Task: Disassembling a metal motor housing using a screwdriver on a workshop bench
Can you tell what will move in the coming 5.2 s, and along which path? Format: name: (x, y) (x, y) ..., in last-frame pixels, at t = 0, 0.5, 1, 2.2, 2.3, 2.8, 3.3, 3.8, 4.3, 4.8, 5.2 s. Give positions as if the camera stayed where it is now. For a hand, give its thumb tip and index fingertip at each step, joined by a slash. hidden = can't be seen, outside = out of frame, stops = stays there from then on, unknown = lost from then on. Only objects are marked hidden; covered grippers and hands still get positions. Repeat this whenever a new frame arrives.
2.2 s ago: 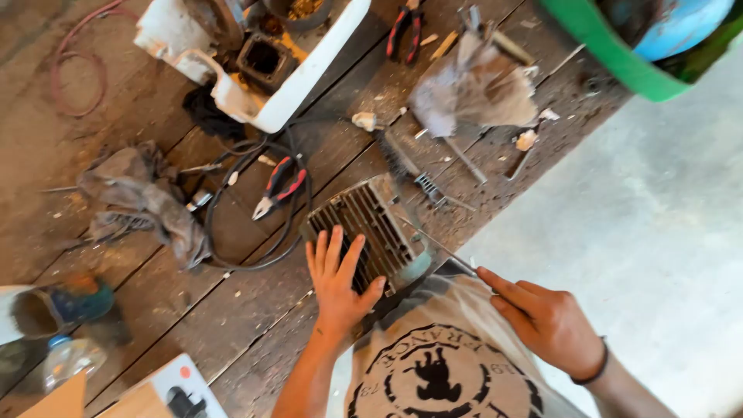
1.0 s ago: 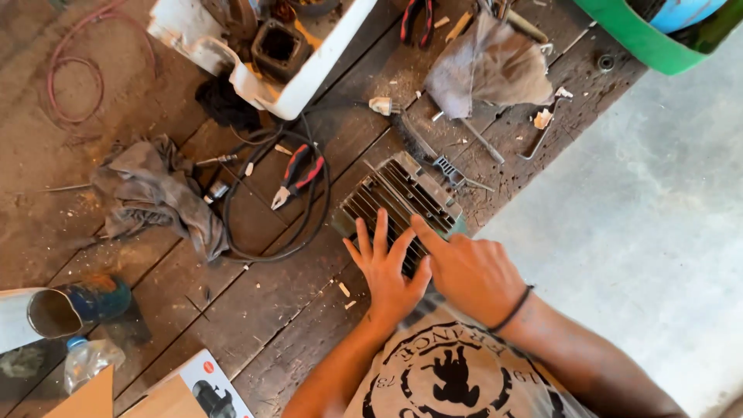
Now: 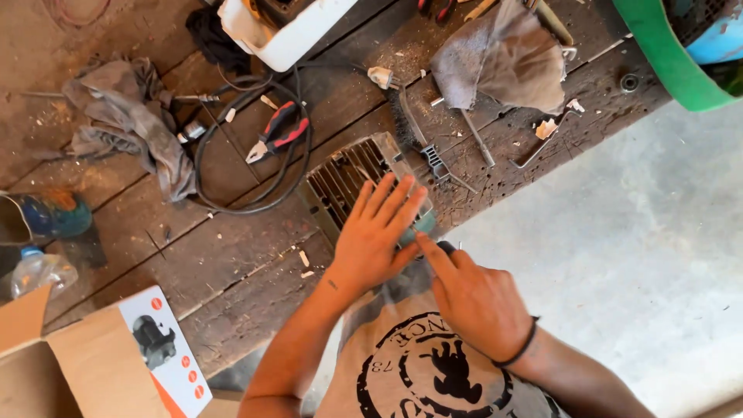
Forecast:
green-handled screwdriver: (416, 235) (421, 233) (392, 222) (354, 284) (355, 287) (347, 255) (355, 260) (335, 262) (340, 252) (339, 293) (329, 261)
left hand: (426, 242)/(423, 191) (426, 242)/(424, 189) (398, 218)/(403, 185) (369, 244)/(383, 229) (360, 249)/(382, 232) (360, 226)/(370, 208) (368, 229)/(380, 214) (347, 238)/(365, 217) (351, 220)/(364, 210) (349, 268)/(360, 251) (340, 229)/(354, 226)
right hand: (437, 275)/(422, 235) (452, 285)/(428, 237) (419, 259)/(397, 219) (365, 327)/(361, 308) (365, 332)/(366, 313) (350, 295)/(352, 284) (365, 303)/(364, 293) (330, 312)/(333, 310) (333, 303)/(340, 291) (333, 340)/(338, 338) (332, 309)/(328, 306)

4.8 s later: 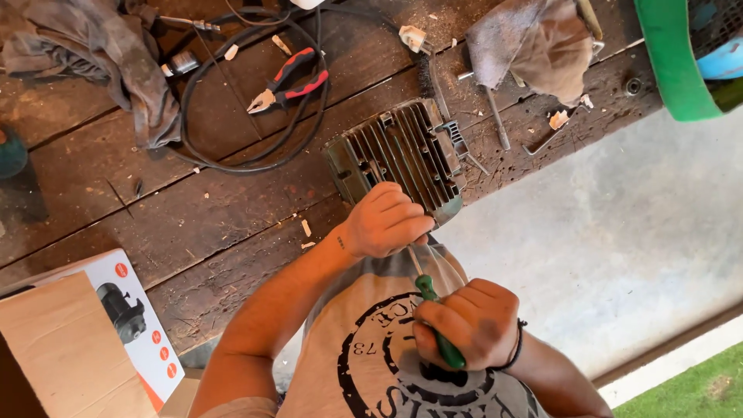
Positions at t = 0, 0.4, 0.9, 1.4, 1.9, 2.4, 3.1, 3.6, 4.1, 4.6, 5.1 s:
green-handled screwdriver: (417, 266) (401, 230) (411, 239) (411, 257) (407, 225) (407, 245) (404, 254) (443, 303) (441, 292) (448, 253) (452, 192)
left hand: (426, 240)/(429, 222) (415, 196)/(422, 195) (420, 190)/(428, 197) (423, 234)/(427, 218) (412, 195)/(421, 191) (416, 203)/(429, 200) (406, 208)/(410, 220) (453, 268)/(470, 272) (450, 282)/(476, 250) (454, 223)/(480, 214) (463, 184)/(477, 170)
right hand: (422, 316)/(422, 314) (409, 283)/(403, 279) (426, 289)/(411, 288) (421, 309)/(417, 304) (421, 271)/(414, 270) (415, 304)/(410, 293) (416, 308)/(402, 305) (451, 355)/(452, 348) (451, 330)/(450, 335) (450, 302)/(461, 311) (461, 217)/(475, 231)

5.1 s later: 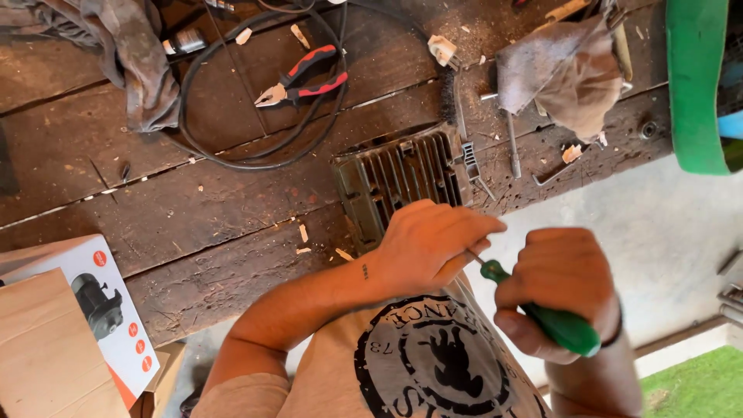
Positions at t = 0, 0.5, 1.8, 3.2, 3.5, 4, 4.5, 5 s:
green-handled screwdriver: (479, 260) (401, 238) (450, 298) (455, 265) (480, 293) (526, 254) (479, 195) hidden
left hand: (487, 243)/(502, 229) (421, 209)/(423, 163) (443, 274)/(457, 255) (392, 199)/(389, 160) (389, 201)/(385, 162) (383, 205)/(380, 163) (462, 205)/(453, 165) (422, 183)/(391, 148)
right hand: (500, 314)/(505, 316) (399, 291)/(403, 288) (443, 347)/(447, 341) (453, 325)/(455, 321) (488, 352)/(492, 344) (508, 290)/(514, 276) (490, 228)/(485, 208) (466, 161)/(481, 129)

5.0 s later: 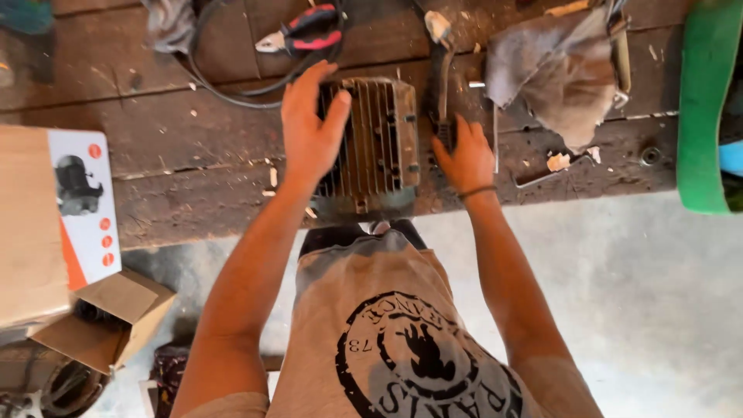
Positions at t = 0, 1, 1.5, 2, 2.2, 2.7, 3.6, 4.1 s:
wire brush: (442, 102) (382, 205) (384, 210) (384, 204) (394, 207) (368, 207) (398, 208) (394, 216)
left hand: (343, 94)/(332, 66) (294, 108)/(301, 80) (297, 104)/(305, 84) (303, 101)/(309, 82) (299, 103)/(306, 84) (303, 103)/(307, 84) (301, 98)/(309, 77) (284, 99)/(294, 81)
right hand: (436, 140)/(459, 114) (400, 219)/(401, 220) (406, 216)/(415, 222) (406, 216)/(413, 213) (422, 213)/(428, 215) (388, 221)/(400, 214) (419, 225)/(433, 231) (414, 236)/(425, 242)

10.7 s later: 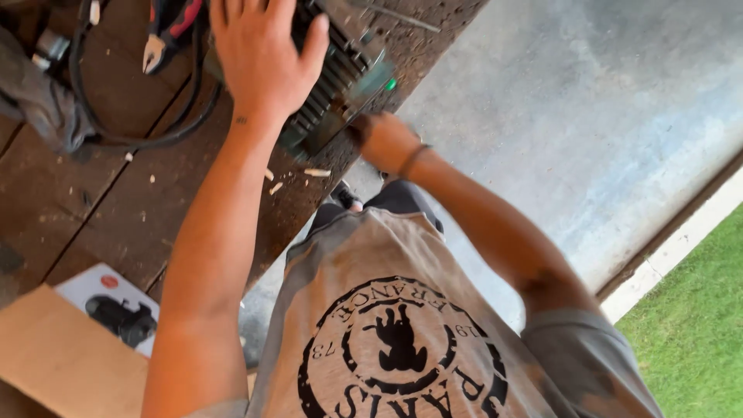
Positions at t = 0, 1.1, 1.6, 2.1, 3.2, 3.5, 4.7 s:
wire brush: hidden hidden hidden hidden (445, 139) (432, 148) hidden
finned metal motor housing: hidden (313, 59) (314, 74) (312, 77) (353, 68) (358, 52) (345, 47)
right hand: (357, 132)/(355, 133) (335, 132)/(322, 109) (360, 147)/(359, 141) (348, 142)/(352, 139) (477, 168)/(452, 140) (458, 156)/(448, 137) (346, 110)/(353, 111)

